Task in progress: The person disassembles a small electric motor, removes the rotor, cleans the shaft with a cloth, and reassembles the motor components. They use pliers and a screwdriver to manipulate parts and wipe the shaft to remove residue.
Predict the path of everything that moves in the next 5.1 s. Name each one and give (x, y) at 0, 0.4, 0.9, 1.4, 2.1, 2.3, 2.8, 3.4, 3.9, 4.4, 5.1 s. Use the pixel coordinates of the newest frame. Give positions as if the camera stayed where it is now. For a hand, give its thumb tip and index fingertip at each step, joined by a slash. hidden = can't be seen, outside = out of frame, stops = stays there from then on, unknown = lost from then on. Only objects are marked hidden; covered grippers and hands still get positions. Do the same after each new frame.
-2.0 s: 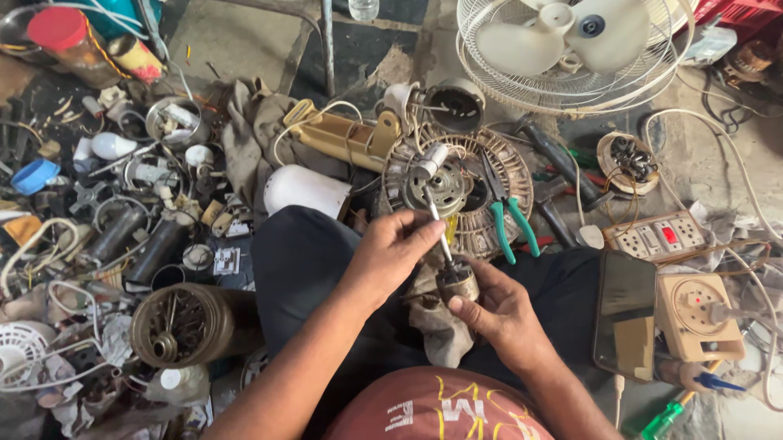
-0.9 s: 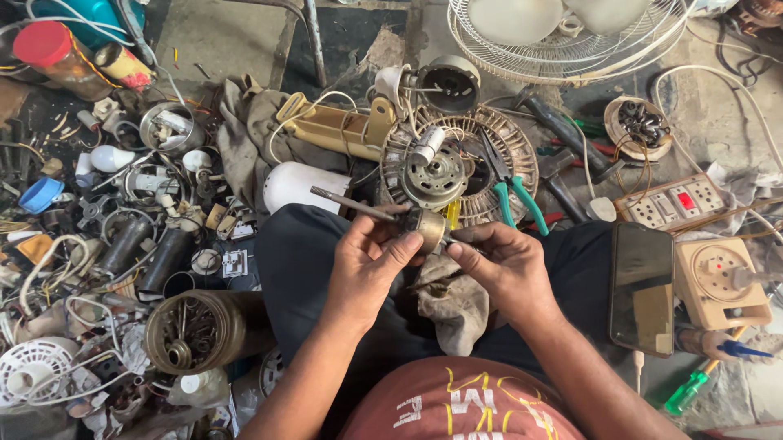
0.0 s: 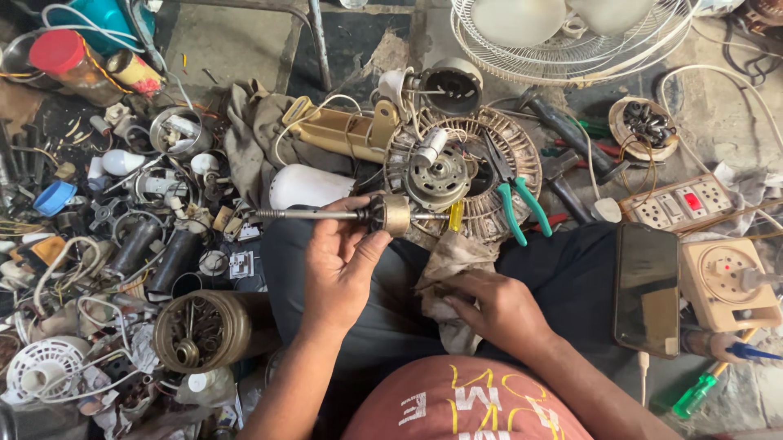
metal rotor with shaft: (391, 215) (394, 229) (385, 218) (432, 248) (421, 217) (425, 222) (445, 230) (476, 251) (474, 253) (472, 256) (496, 244)
beige cleaning rag: (454, 281) (450, 291) (463, 285) (458, 301) (458, 312) stops
left hand: (383, 235)/(367, 203) (373, 227)/(394, 220) (370, 212)/(375, 213) (424, 246)/(419, 231) (409, 219)/(404, 206) (414, 225)/(406, 209) (437, 230)/(429, 210) (438, 226)/(440, 213) (448, 239)/(455, 234) (393, 210)/(393, 219) outside/(34, 424)
right hand: (452, 302)/(448, 283) (436, 294)/(441, 281) (481, 309)/(484, 294) (454, 272)/(449, 262) (465, 266)/(475, 240) (454, 249)/(460, 234) (470, 262)/(476, 248) (475, 270)/(481, 227) (471, 276)/(477, 231) (474, 275)/(479, 235) (514, 250)/(504, 240)

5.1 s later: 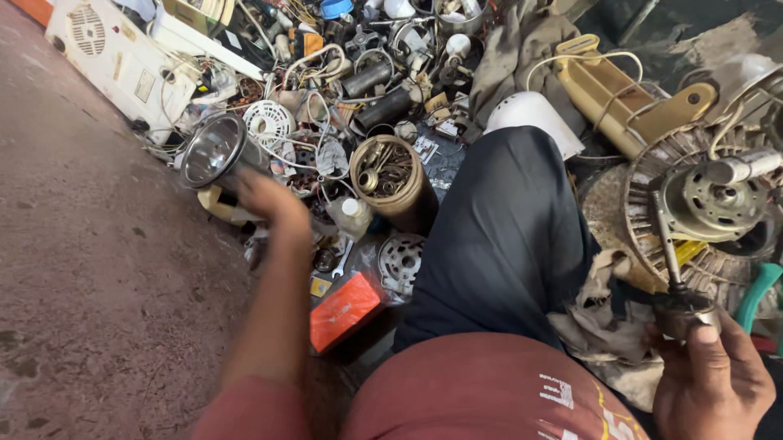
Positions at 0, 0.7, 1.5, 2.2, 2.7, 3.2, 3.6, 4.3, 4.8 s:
metal rotor with shaft: (684, 313) (669, 319) (655, 318) (652, 316) (645, 313) (644, 320) stops
left hand: (224, 156)/(240, 154) (249, 141)/(260, 145) (635, 275)/(639, 279) (639, 266)/(629, 276) (634, 267)/(622, 275) (607, 274)/(652, 267) (592, 262)/(649, 265) (591, 260)/(651, 263) (588, 227)/(648, 213)
right hand: (704, 334)/(696, 316) (721, 338)/(680, 312) (633, 335)/(684, 302) (636, 338)/(677, 303) (624, 334)/(672, 303) (648, 338)/(657, 307) (641, 337)/(662, 306) (642, 338)/(658, 310) (644, 340)/(661, 314)

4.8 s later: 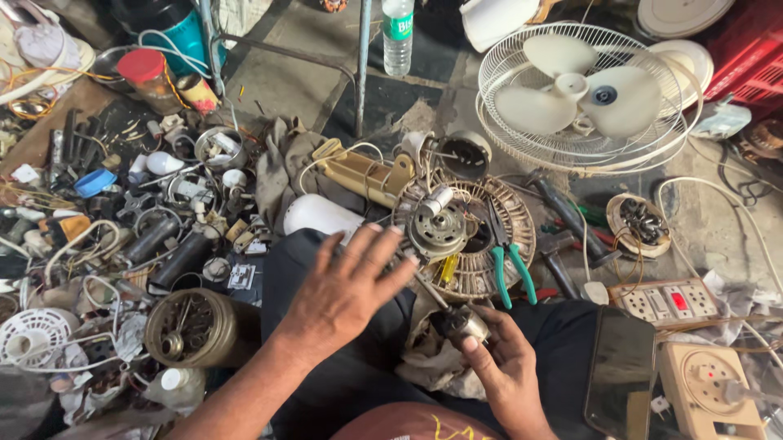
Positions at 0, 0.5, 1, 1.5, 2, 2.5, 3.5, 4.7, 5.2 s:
metal rotor with shaft: (466, 328) (504, 307) (492, 283) stops
round metal motor end cover: (438, 230) (441, 231) (447, 219) (453, 221) (458, 224) (494, 221) (483, 218) (450, 195) (427, 206)
motor stator with copper windings: hidden (440, 252) (441, 237) (437, 228) (432, 233) (449, 237) (437, 247) (436, 250) (429, 259)
left hand: (383, 282)/(408, 256) (449, 264)/(415, 200) (461, 244)/(438, 197) (469, 250)/(446, 183) (438, 256)/(426, 182) (457, 265)/(442, 197) (414, 216)/(454, 234) (409, 227)/(419, 225) (395, 185)/(425, 192)
right hand: (468, 341)/(472, 313) (501, 315)/(516, 298) (481, 294)/(510, 280) (473, 293)/(509, 268) (448, 263)/(485, 221) (506, 237)/(513, 240) (494, 239)/(503, 230) (466, 187)/(469, 166) (442, 195)/(446, 166)

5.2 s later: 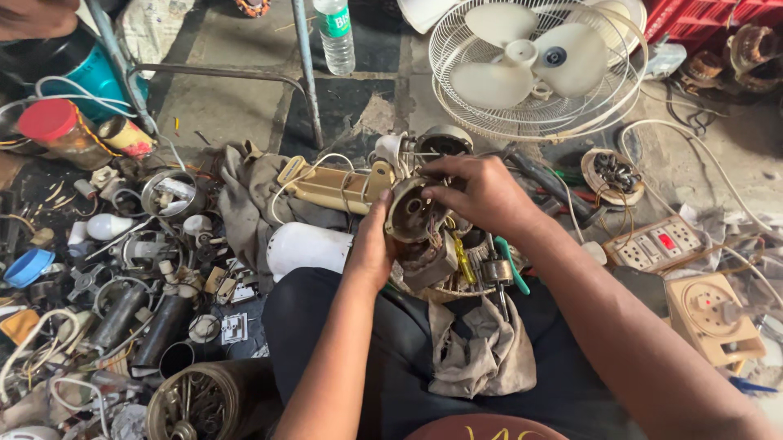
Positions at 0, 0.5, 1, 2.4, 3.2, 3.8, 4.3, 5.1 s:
beige cleaning rag: (480, 352) (480, 352) (480, 352) (434, 193) (498, 234) (408, 231) (483, 344) (432, 314)
motor stator with copper windings: (428, 260) (429, 264) (426, 264) hidden (433, 262) (436, 261) (437, 260) (414, 267)
right hand: (432, 196)/(430, 165) (479, 287)/(511, 260) (489, 271)/(517, 242) (419, 227)/(422, 216) (505, 204)/(526, 188) (422, 251)/(427, 218) (490, 358)/(453, 304) (456, 244)/(453, 224)

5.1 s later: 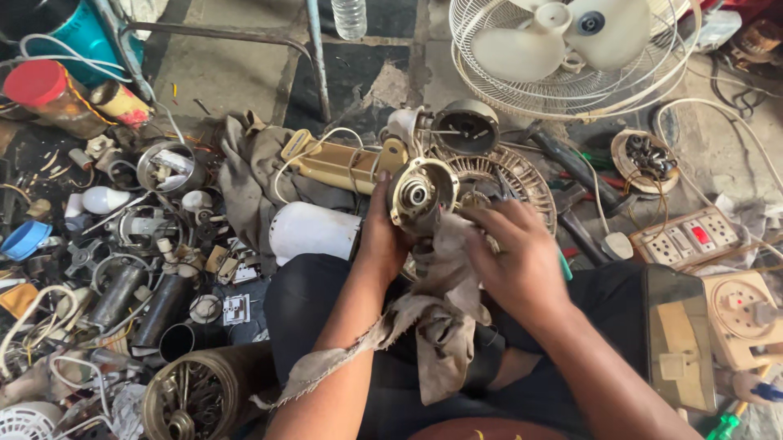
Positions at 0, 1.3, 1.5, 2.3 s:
beige cleaning rag: (443, 306) (441, 321) (441, 324) (439, 309)
right hand: (473, 233)/(471, 211) (428, 205)/(438, 192) (442, 199)/(451, 190) (611, 265)/(609, 260)

